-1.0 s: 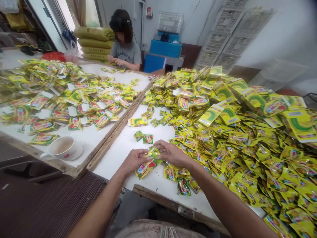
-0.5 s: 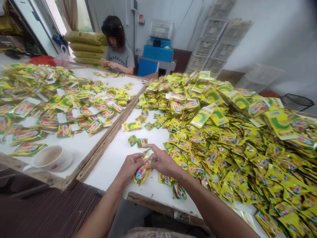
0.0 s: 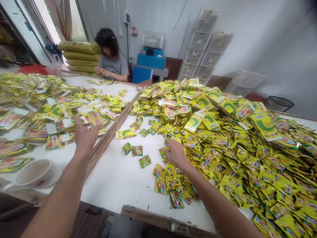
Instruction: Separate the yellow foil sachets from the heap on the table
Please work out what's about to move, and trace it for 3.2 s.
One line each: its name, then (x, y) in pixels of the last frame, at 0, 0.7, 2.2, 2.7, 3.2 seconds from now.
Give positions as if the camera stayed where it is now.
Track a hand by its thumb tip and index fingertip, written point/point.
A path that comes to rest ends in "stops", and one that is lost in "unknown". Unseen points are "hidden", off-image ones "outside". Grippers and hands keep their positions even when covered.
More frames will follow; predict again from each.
yellow-green carton: (126, 134) (126, 134) (144, 146) (144, 166) (145, 170)
yellow foil sachet: hidden (163, 150) (159, 154) (164, 151) (163, 158)
left hand: (102, 120)/(78, 112) (142, 153)/(141, 151) (146, 153)/(142, 141) (146, 164)/(145, 157) (146, 165)/(146, 160)
right hand: (164, 150)/(163, 140) (159, 151)/(160, 147) (158, 152)/(157, 149) (162, 152)/(163, 150) (162, 162)/(163, 162)

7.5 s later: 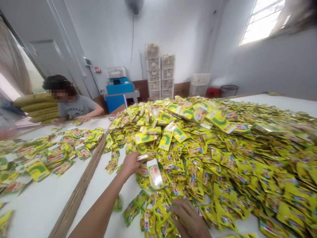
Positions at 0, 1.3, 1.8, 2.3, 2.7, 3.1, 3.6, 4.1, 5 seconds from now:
yellow-green carton: hidden (138, 195) (138, 195) (138, 195) (138, 195) (135, 222) (133, 217) (137, 220) (144, 225)
left hand: (142, 159)/(141, 157) (117, 212)/(110, 200) unknown
right hand: (178, 210)/(171, 201) (138, 164)/(135, 163) (118, 145)/(113, 142) (122, 150)/(118, 147) (138, 160)/(131, 155) (167, 192)/(169, 174) (178, 201)/(185, 206) (171, 218)/(171, 200) (173, 222)/(175, 210)

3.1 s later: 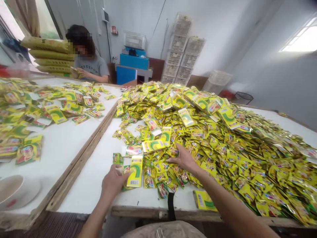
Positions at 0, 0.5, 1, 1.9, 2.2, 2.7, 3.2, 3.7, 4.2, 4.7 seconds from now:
yellow-green carton: (135, 171) (134, 167) (137, 169) (141, 174) (139, 171) (149, 196) (143, 187) (147, 193) (146, 190) (86, 140)
yellow foil sachet: hidden hidden hidden (173, 174) (181, 168) (165, 182) hidden hidden hidden hidden
green foil sachet: hidden hidden hidden hidden hidden hidden (171, 177) (161, 176) hidden hidden
left hand: (128, 170)/(119, 168) (140, 172)/(135, 169) unknown
right hand: (168, 156)/(172, 145) (176, 162)/(180, 166) (167, 172)/(168, 162) (171, 172)/(172, 167) (178, 168)/(181, 163) (162, 184)/(163, 181) (170, 176)/(172, 177) (160, 178)/(159, 179) (157, 182)/(153, 178) (169, 162)/(171, 156)

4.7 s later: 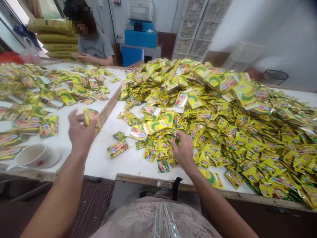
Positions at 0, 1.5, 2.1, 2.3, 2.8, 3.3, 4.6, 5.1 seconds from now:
yellow-green carton: (118, 149) (118, 149) (127, 154) (129, 158) (127, 162) (130, 165) (136, 164) (139, 165)
bunch of yellow and green sachets: hidden (144, 154) (148, 141) (144, 148) (140, 148) (139, 150) hidden hidden
left hand: (103, 122)/(89, 117) (143, 155)/(138, 152) (129, 160)/(125, 148) (130, 163)/(128, 149) (132, 169)/(126, 155) (137, 162)/(133, 155) (140, 160)/(141, 155) (146, 161)/(146, 155)
right hand: (169, 141)/(172, 136) (145, 153)/(148, 153) (150, 141)/(156, 144) (143, 146)/(152, 146) (139, 148)/(146, 145) (141, 148)/(145, 147) (138, 154)/(139, 156) (143, 155)/(143, 146)

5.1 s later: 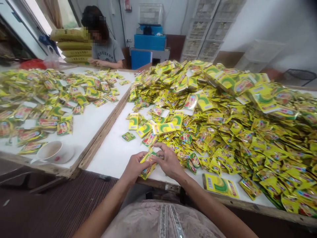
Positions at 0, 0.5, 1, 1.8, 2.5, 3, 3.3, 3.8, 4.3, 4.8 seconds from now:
yellow-green carton: (148, 165) (88, 111) hidden hidden hidden hidden hidden hidden hidden hidden
small green sachet: (128, 137) (128, 137) (130, 141) (148, 153) (152, 157) (155, 154) (153, 147) (151, 149) (147, 153) (158, 149)
yellow foil sachet: hidden hidden hidden (166, 154) (158, 157) (161, 156) (160, 145) (159, 149) (162, 153) (167, 154)
left hand: (154, 162)/(154, 156) (107, 117)/(89, 108) (129, 142)/(129, 140) (151, 154)/(146, 149) (153, 155)/(150, 152) (157, 155)/(154, 152) (157, 154)/(155, 146) (156, 151)/(154, 148) (152, 154)/(148, 151) (165, 150)/(161, 146)
right hand: (152, 156)/(152, 147) (162, 142)/(159, 140) (164, 158)/(157, 156) (162, 156)/(162, 154) (157, 157)/(158, 160) (159, 152)/(159, 147) (158, 149)/(161, 145) (160, 151)/(160, 146) (160, 153)/(157, 150) (165, 151)/(164, 147)

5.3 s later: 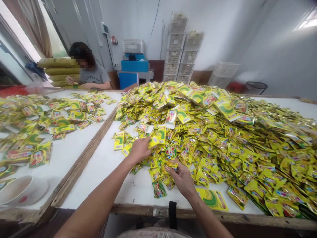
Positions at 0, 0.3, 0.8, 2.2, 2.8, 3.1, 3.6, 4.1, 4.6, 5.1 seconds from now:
yellow foil sachet: (171, 166) (155, 176) (161, 170) (146, 175) hidden hidden hidden hidden hidden hidden
yellow-green carton: (155, 140) (143, 172) (141, 180) (144, 193) (144, 193) hidden hidden hidden hidden hidden
green foil sachet: (159, 190) (159, 190) (159, 190) (159, 190) (159, 190) (159, 190) (163, 186) (168, 175) (149, 176) (149, 173)
left hand: (151, 151)/(154, 141) (142, 175)/(144, 173) (145, 175)/(140, 171) (145, 186)/(146, 175) (144, 189)/(144, 179) unknown
right hand: (166, 167)/(165, 165) (154, 180)/(152, 177) (156, 169)/(156, 164) (148, 174)/(146, 172) (145, 187)/(142, 184) (150, 179)/(147, 172) (160, 189)/(162, 188) (162, 175)/(165, 173) (150, 171)/(151, 170) (144, 172)/(150, 169)

